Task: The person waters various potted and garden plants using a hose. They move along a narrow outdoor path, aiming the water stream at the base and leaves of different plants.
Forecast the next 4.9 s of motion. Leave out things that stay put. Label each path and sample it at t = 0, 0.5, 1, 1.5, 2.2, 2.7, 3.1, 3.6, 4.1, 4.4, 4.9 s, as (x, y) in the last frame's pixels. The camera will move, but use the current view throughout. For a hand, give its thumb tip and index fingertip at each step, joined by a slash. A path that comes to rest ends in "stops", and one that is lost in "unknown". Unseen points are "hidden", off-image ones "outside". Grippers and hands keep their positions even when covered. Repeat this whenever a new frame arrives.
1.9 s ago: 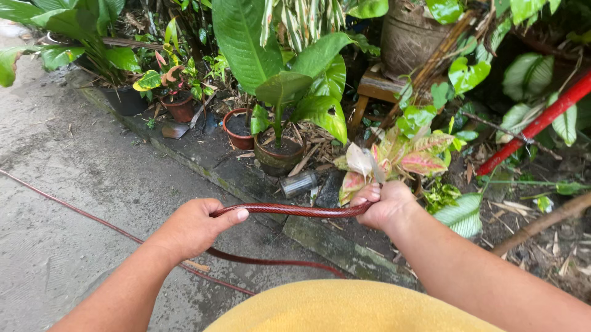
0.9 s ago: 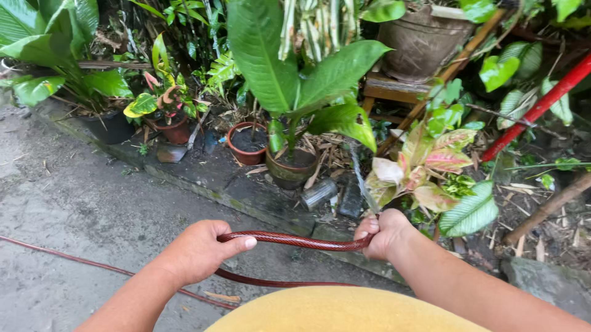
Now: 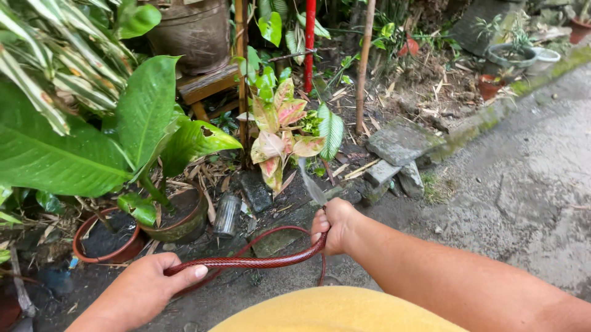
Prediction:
dark red garden hose: (254, 264) (245, 257) (239, 261) (234, 265) (239, 269) (236, 272) (223, 278) (220, 281) (231, 269) (235, 266) (227, 270)
left hand: (206, 270)/(183, 288) (192, 270)/(168, 293) (198, 291)/(181, 319) (197, 301)/outside (201, 307)/outside (198, 308)/outside (181, 314)/outside (176, 319)/outside (190, 303)/outside (193, 301)/outside (182, 304)/outside
right hand: (322, 207)/(325, 212) (301, 201)/(301, 202) (284, 198)/(286, 195) (280, 192)/(280, 192) (279, 188)/(277, 197) (277, 193)/(276, 198) (270, 202)/(270, 203) (272, 204)/(271, 206) (272, 202)/(270, 200) (272, 192)/(273, 197) (272, 197)/(272, 198)

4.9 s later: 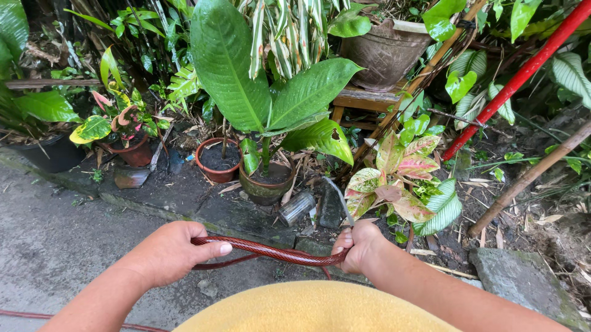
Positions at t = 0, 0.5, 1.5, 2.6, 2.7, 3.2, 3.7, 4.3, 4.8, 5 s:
dark red garden hose: (275, 254) (270, 254) (254, 254) (262, 250) (264, 249) (264, 253) (263, 253) (259, 242) stops
left hand: (232, 249)/(203, 260) (226, 250)/(200, 261) (206, 250)/(179, 264) (218, 248)/(190, 259) (218, 247)/(190, 259) (220, 251)/(194, 261) (220, 254)/(194, 265) (214, 244)/(188, 259) (212, 248)/(186, 262) (213, 249)/(186, 263)
right hand: (352, 229)/(352, 231) (351, 230)/(348, 230) (325, 232)/(325, 230) (348, 228)/(347, 230) (347, 229)/(347, 229) (349, 224)/(346, 225) (347, 224)/(347, 223) (350, 223)/(344, 223) (348, 222)/(341, 226) (344, 224)/(342, 224)

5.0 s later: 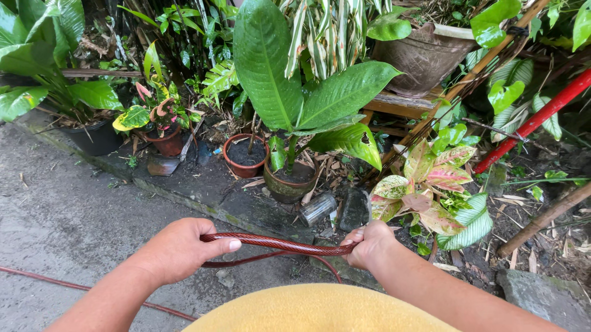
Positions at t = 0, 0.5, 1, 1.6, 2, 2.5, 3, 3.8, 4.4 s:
right hand: (367, 231)/(366, 231) (362, 235)/(364, 234) (352, 240)/(355, 238) (357, 235)/(357, 232) (362, 229)/(357, 232) (364, 227)/(361, 227) (368, 224)/(365, 223) (362, 231)/(358, 233) (362, 236)/(359, 240)

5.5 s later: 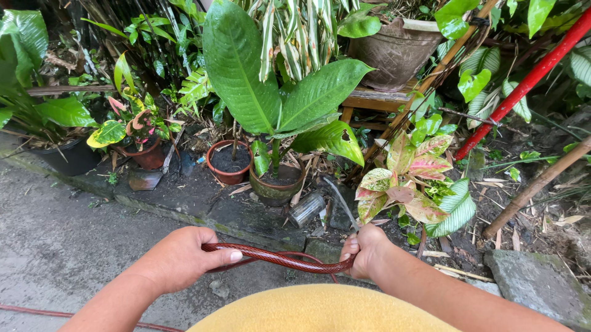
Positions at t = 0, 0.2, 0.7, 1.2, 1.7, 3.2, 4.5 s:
dark red garden hose: (282, 259) (282, 259) (284, 260) (285, 261) (293, 262) (288, 245) hidden
right hand: (364, 230)/(356, 236) (360, 232)/(356, 236) (363, 233)/(360, 235) (366, 229)/(360, 237) (367, 245)/(368, 242) (382, 222)/(374, 233) unknown

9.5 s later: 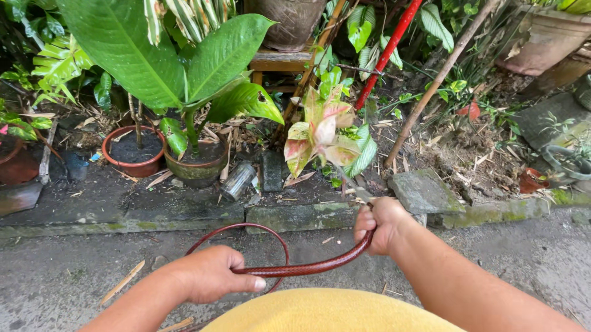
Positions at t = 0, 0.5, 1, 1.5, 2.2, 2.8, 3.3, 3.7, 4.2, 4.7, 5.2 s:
dark red garden hose: (309, 268) (402, 259) (484, 243) (486, 213) (492, 170) (543, 111) (549, 114) (552, 115) (557, 115) (556, 114) (550, 111)
left hand: (263, 288)/(237, 287) (334, 275)/(315, 276) (387, 200)/(371, 202) (396, 166)/(387, 169) (423, 136)/(416, 140) (469, 79)/(459, 85) (470, 93)/(460, 100) (471, 94)/(462, 101) (470, 99)/(460, 108) (470, 98)/(459, 106) (471, 93)/(459, 100)
right hand: (369, 202)/(368, 208) (471, 188)/(481, 197) outside outside outside outside outside outside outside outside outside

